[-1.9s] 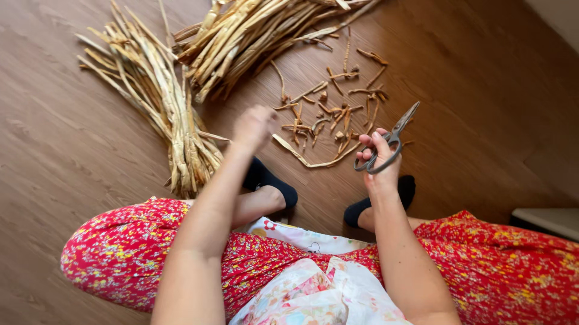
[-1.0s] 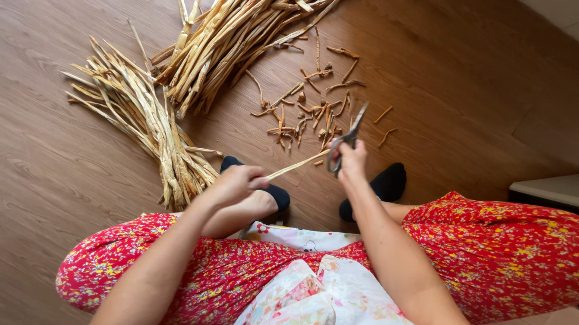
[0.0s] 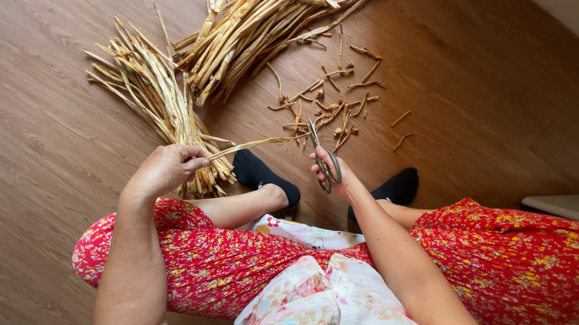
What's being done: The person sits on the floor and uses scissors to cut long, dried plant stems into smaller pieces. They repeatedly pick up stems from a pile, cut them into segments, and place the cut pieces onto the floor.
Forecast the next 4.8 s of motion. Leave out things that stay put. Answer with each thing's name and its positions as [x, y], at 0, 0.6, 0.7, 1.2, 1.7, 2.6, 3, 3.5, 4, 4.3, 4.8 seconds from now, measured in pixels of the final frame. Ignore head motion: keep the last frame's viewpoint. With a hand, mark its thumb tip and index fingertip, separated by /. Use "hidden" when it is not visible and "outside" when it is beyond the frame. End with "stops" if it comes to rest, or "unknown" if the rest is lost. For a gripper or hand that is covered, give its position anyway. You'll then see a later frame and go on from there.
metal scissors with gray handles: [319, 153] [338, 143] [338, 144] [336, 143] [334, 140] [336, 131] [319, 140] [338, 134] [325, 145] [324, 146] [359, 123]
single thin dried stem: [242, 146] [120, 98] hidden hidden hidden hidden hidden hidden hidden hidden hidden
small bunch of dried stems: hidden hidden hidden hidden [252, 27] [302, 78] [297, 93] [313, 93] [281, 99] [287, 111] [281, 141]
left hand: [210, 161]/[207, 163] [147, 126]/[150, 129] [168, 158]/[169, 162] [201, 72]/[198, 64] [225, 84]/[216, 78] [295, 138]/[303, 146] [317, 169]/[306, 179] [299, 154]/[319, 128] [300, 144]/[303, 125] [294, 133]/[297, 131] [293, 133]/[296, 136]
right hand: [320, 148]/[313, 158] [332, 139]/[327, 145] [332, 140]/[328, 146] [329, 141]/[327, 147] [325, 139]/[326, 146] [324, 133]/[323, 135] [303, 152]/[306, 141] [324, 134]/[320, 130] [324, 136]/[306, 138] [314, 145]/[306, 141] [340, 131]/[345, 115]

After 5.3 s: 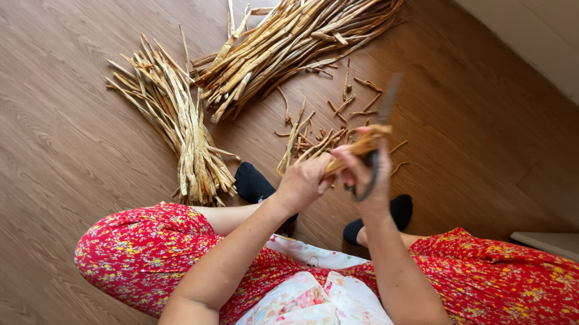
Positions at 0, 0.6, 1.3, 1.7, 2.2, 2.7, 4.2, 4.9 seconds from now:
metal scissors with gray handles: [376, 144] [409, 151] [327, 214] [362, 183] [353, 175] [354, 173] [349, 178] [373, 168]
small bunch of dried stems: [321, 167] [326, 157] [255, 148] [228, 145] [274, 153] [276, 160] [277, 165] [279, 170]
left hand: [331, 176]/[330, 168] [302, 141]/[333, 152] [234, 95]/[252, 95] [228, 99]/[245, 95] [297, 149]/[299, 133] [300, 149]/[302, 142] [303, 156]/[310, 136] [304, 169]/[313, 154]
right hand: [344, 152]/[360, 132] [362, 160]/[378, 142] [311, 238]/[311, 217] [356, 190]/[359, 168] [342, 194]/[353, 166] [344, 189]/[357, 163] [341, 193]/[345, 171] [360, 177]/[361, 168]

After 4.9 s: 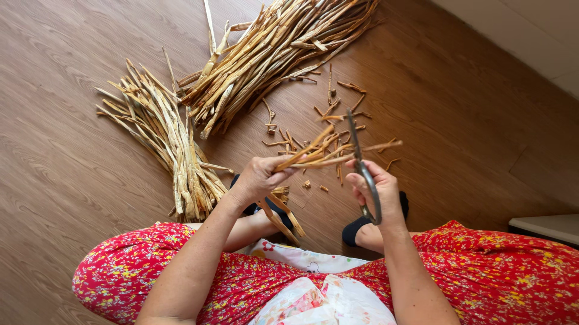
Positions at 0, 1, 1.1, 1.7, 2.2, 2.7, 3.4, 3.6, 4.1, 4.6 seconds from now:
metal scissors with gray handles: [361, 166] [351, 180] [346, 181] [344, 185] [352, 172] [324, 190] [358, 166] [355, 165] [351, 163] [345, 164]
small bunch of dried stems: [268, 176] [257, 165] [258, 165] [255, 164] [265, 171] [304, 172] [133, 114] [160, 144] [167, 144] [171, 150]
left hand: [293, 174]/[300, 158] [271, 143]/[282, 142] [272, 145]/[283, 143] [266, 142]/[272, 139] [278, 145]/[277, 153] [313, 161]/[301, 137] [130, 94]/[125, 90] [176, 146]/[151, 146] [197, 154]/[159, 149] [230, 91]/[206, 73]
right hand: [349, 176]/[350, 167] [339, 182]/[338, 175] [334, 183]/[334, 176] [334, 184]/[331, 178] [337, 174]/[340, 167] [307, 195]/[314, 182] [349, 165]/[348, 160] [345, 164]/[345, 158] [340, 165]/[341, 160] [335, 165]/[336, 162]

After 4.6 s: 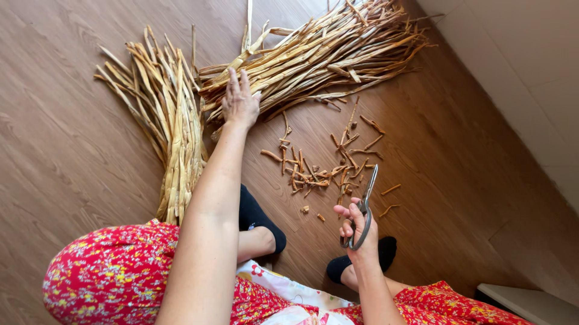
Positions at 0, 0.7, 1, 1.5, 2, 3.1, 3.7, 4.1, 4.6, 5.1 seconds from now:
metal scissors with gray handles: [364, 207] [360, 207] [360, 210] [401, 212] [429, 227] [397, 214] [424, 212] [387, 208] [421, 207] [359, 212]
small bunch of dried stems: hidden [294, 75] [339, 127] [386, 222] [256, 169] [333, 226] [314, 218] [324, 222] [320, 223] [284, 197]
left hand: [260, 95]/[240, 68] [263, 111]/[258, 103] [324, 173]/[316, 176] [354, 273]/[340, 264] [245, 169]/[269, 180] [350, 244]/[358, 205] [331, 210]/[335, 206] [344, 227]/[346, 217] [334, 221]/[342, 209] [304, 186]/[306, 175]
right hand: [355, 206]/[353, 200] [351, 206]/[351, 201] [351, 206]/[351, 203] [387, 203]/[384, 203] [440, 209]/[437, 209] [366, 225]/[378, 200] [399, 219]/[417, 193] [351, 214]/[378, 198] [390, 209]/[414, 193] [348, 225]/[355, 195]

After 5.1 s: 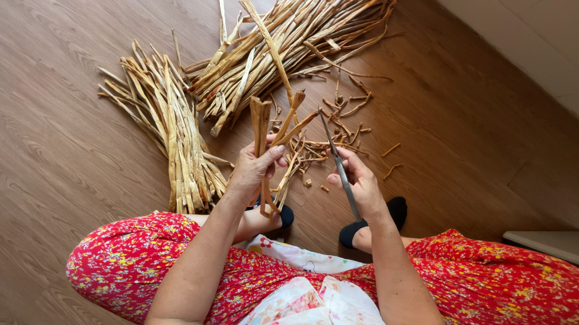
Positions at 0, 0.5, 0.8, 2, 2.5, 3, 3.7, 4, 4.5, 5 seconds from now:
metal scissors with gray handles: [339, 164] [331, 164] [338, 164] [346, 175] [383, 152] [345, 166] [359, 167] [343, 183] [340, 176] [354, 173]
small bunch of dried stems: [266, 162] [267, 163] [261, 163] [275, 180] [305, 178] [269, 161] [215, 151] [249, 156] [269, 169] [267, 167]
left hand: [281, 148]/[283, 139] [280, 146]/[285, 142] [275, 141]/[278, 143] [305, 178]/[306, 174] [322, 188]/[319, 165] [250, 128]/[259, 125] [212, 104]/[228, 108] [269, 133]/[276, 134] [293, 168]/[298, 159] [289, 166]/[293, 156]
right hand: [328, 177]/[334, 150] [323, 182]/[328, 157] [328, 180]/[334, 157] [327, 175]/[332, 147] [348, 158]/[362, 144] [314, 187]/[319, 166] [352, 171]/[348, 163] [328, 189]/[331, 165] [326, 192]/[330, 166] [337, 183]/[342, 163]

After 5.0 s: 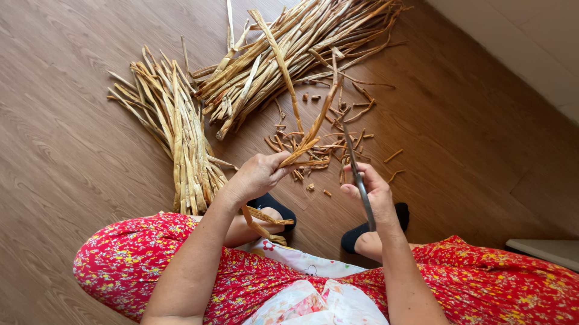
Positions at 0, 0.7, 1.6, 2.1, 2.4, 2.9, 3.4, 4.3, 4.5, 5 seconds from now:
metal scissors with gray handles: [357, 177] [375, 171] [366, 171] [355, 174] [358, 173] [358, 170] [444, 168] [400, 161] [394, 158] [367, 157]
small bunch of dried stems: [271, 170] [270, 170] [272, 171] [274, 179] [273, 179] [305, 184] [372, 166] [183, 138] [178, 133] [182, 141]
left hand: [293, 169]/[297, 160] [290, 167]/[292, 159] [294, 171]/[295, 161] [295, 181]/[299, 171] [295, 180]/[296, 173] [321, 187]/[326, 165] [303, 192]/[306, 181] [206, 154]/[175, 142] [208, 149]/[170, 139] [308, 114]/[303, 103]
right hand: [340, 187]/[346, 167] [358, 171]/[361, 162] [353, 168]/[354, 161] [343, 175]/[343, 169] [345, 177]/[345, 171] [333, 178]/[337, 164] [425, 150]/[426, 149] [397, 153]/[388, 149] [387, 154]/[382, 149] [355, 158]/[355, 153]

